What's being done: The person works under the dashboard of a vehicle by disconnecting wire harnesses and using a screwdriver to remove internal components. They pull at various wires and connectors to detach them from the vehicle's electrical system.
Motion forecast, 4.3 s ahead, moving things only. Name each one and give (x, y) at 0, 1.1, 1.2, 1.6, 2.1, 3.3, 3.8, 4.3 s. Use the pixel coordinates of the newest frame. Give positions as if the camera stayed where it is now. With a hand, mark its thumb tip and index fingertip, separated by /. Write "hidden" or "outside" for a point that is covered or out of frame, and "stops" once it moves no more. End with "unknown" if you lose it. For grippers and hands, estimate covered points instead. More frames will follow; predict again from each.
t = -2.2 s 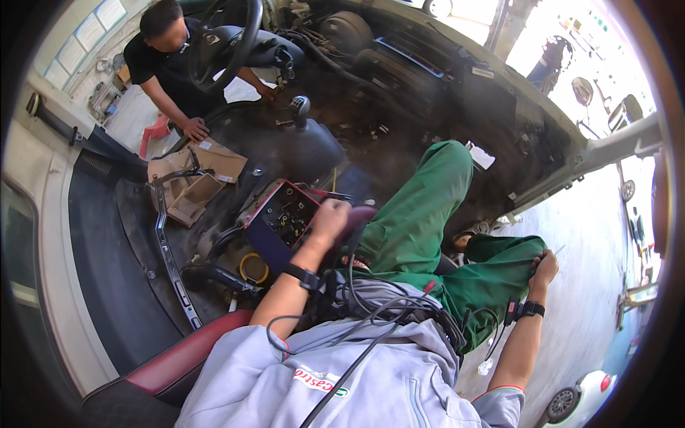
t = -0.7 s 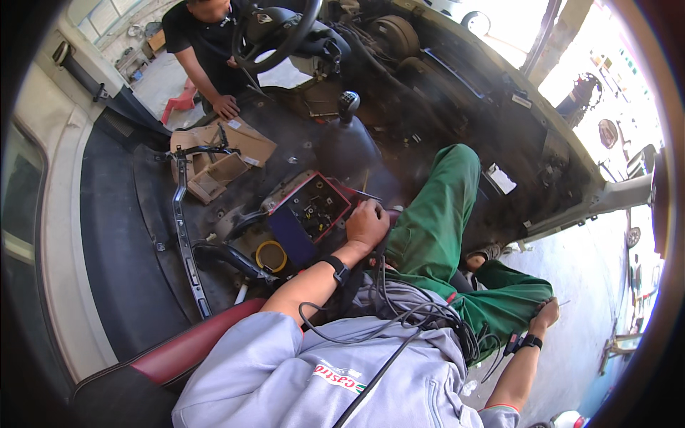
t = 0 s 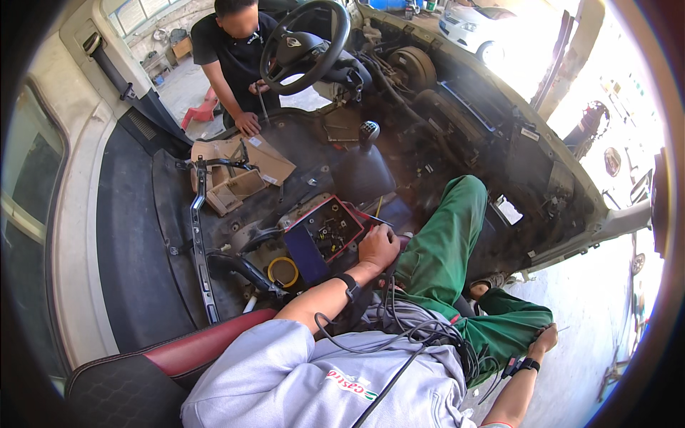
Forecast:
black-handled screwdriver: (553, 333) (553, 334) (554, 335) (552, 334) (555, 334) (551, 334) (551, 334) (555, 294)
right hand: (553, 324)/(548, 327) (552, 325)/(548, 328) (552, 325)/(548, 328) (552, 325)/(548, 328) (553, 325)/(548, 329) (551, 326)/(547, 328) (550, 325)/(547, 326) (561, 278)/(558, 277)

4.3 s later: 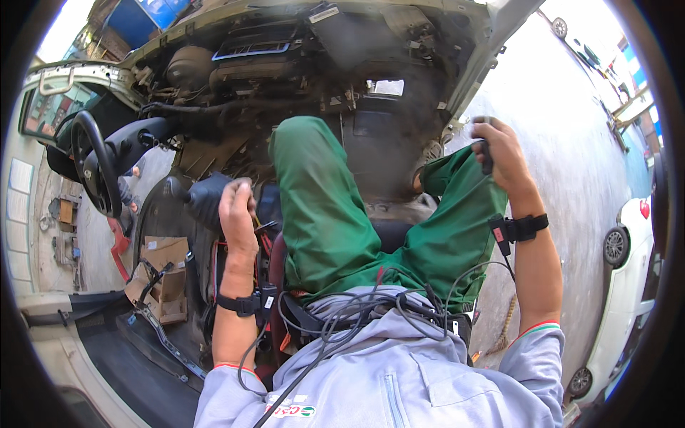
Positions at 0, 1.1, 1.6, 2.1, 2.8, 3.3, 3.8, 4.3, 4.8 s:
black-handled screwdriver: (484, 150) (366, 104) (341, 92) (335, 96) (373, 114) (374, 119) (377, 119) (371, 107) (378, 96)
black fuse box: (359, 41) (331, 24) (323, 26) (383, 52) (389, 124) (371, 113) (371, 122) (370, 94) (370, 94)
left hand: (247, 186)/(255, 185) (361, 91)/(374, 98) (335, 78)/(347, 79) (330, 81)/(344, 82) (375, 100)/(386, 107) (377, 103)/(389, 109) (381, 105)/(392, 112) (377, 94)/(387, 102) (381, 82)/(392, 88)
right hand: (477, 128)/(473, 129) (319, 35)/(338, 2) (318, 37)/(325, 2) (380, 58)/(413, 39) (407, 137)/(406, 133) (390, 124)/(379, 132) (404, 140)/(402, 143) (402, 86)/(400, 89) (401, 58)/(397, 60)

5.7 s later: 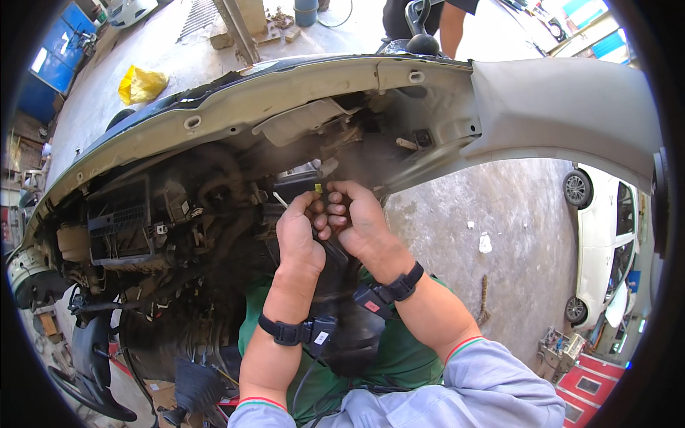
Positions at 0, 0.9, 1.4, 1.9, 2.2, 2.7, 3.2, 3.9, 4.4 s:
black-handled screwdriver: (308, 228) (317, 205) (284, 216) (248, 240) (251, 238) (277, 233) (281, 237) (230, 257) (210, 255)
black wrapped wire harness: (224, 253) (224, 253) (224, 253) (236, 240) (243, 251) (247, 251) (230, 252) (200, 253) (200, 253)
left hand: (309, 194)/(317, 197) (328, 186)/(337, 179) (293, 192)/(294, 205) (251, 223)/(256, 227) (251, 226)/(263, 229) (281, 224)/(294, 228) (294, 224)/(305, 225) (223, 234)/(235, 232) (197, 230)/(205, 224)
right hand: (338, 185)/(336, 192) (342, 183)/(346, 193) (312, 190)/(308, 199) (238, 235)/(236, 238) (239, 246)/(237, 247) (246, 251)/(243, 247) (231, 250)/(235, 254) (210, 222)/(215, 221) (221, 225)/(217, 217)

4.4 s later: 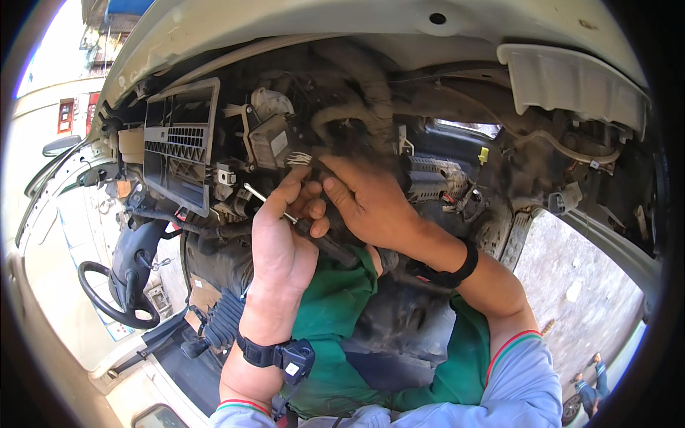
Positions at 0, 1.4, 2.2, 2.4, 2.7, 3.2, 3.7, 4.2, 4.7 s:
black-handled screwdriver: (300, 225) (319, 177) (317, 181) (317, 182) (320, 181) (321, 188) (315, 192) stops
left hand: (290, 181)/(308, 171) (281, 171)/(296, 168) (287, 167)/(312, 166) (290, 166)/(316, 171) (296, 164)/(325, 171) (308, 163)/(328, 167) (311, 168)/(328, 172) (320, 167)/(334, 174) (314, 165)/(329, 181)
right hand: (333, 184)/(330, 164) (349, 185)/(351, 175) (339, 203)/(334, 177) (335, 205)/(335, 176) (338, 196)/(346, 216) (339, 187)/(347, 213) (338, 217)/(362, 198) (339, 192)/(346, 221) (345, 193)/(347, 225)

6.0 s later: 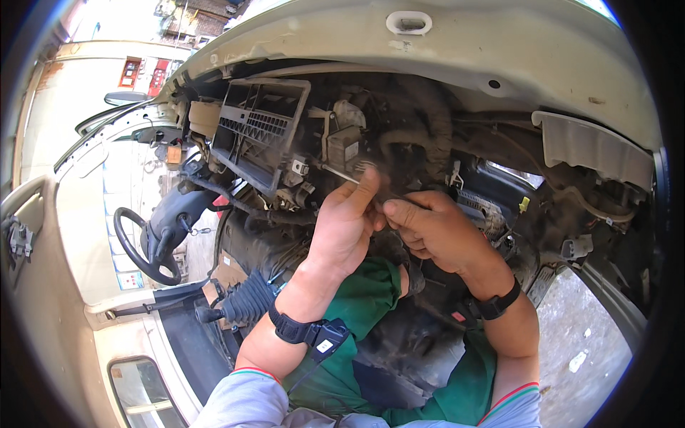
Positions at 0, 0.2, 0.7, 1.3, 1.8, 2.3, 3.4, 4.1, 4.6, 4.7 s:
left hand: (367, 172)/(385, 183) (380, 182)/(395, 196) (378, 179)/(395, 194) (375, 180)/(391, 191) (379, 183)/(395, 191) (374, 179)/(390, 182) (381, 182)/(398, 194) stops
right hand: (391, 202)/(392, 228) (383, 226)/(409, 213) (384, 219)/(391, 236) (395, 195)/(386, 232) (408, 200)/(399, 237) (397, 214)/(407, 210) (397, 216)/(413, 200) (410, 224)/(412, 198) (403, 212)/(405, 234) (407, 213)/(418, 209)

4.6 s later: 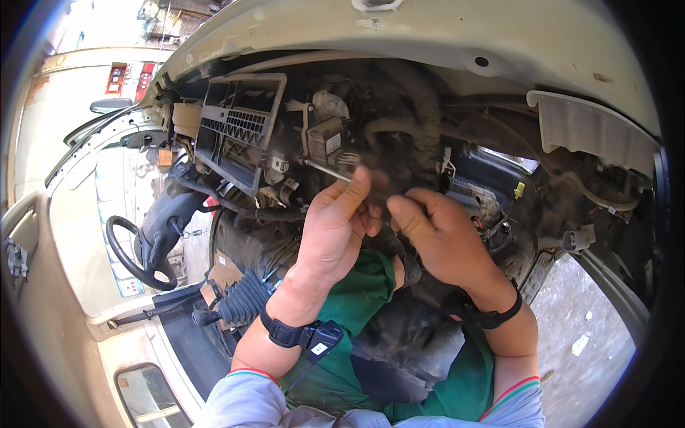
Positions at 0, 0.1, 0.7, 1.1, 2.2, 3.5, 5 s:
black-handled screwdriver: (366, 187) (369, 188) (368, 187) (368, 185) (361, 189) (406, 160) (402, 156)
small metal screw: hidden hidden hidden hidden (303, 161) (335, 191) hidden
left hand: (357, 173)/(384, 183) (363, 174)/(389, 186) (359, 174)/(387, 183) (359, 174)/(384, 183) (296, 160)/(305, 169) (323, 192)/(331, 184) (366, 199)/(383, 194)
right hand: (391, 205)/(395, 227) (394, 207)/(407, 201) (397, 207)/(405, 190) (397, 205)/(403, 186) (381, 208)/(392, 188) (415, 159)/(421, 158) (407, 165)/(420, 173)

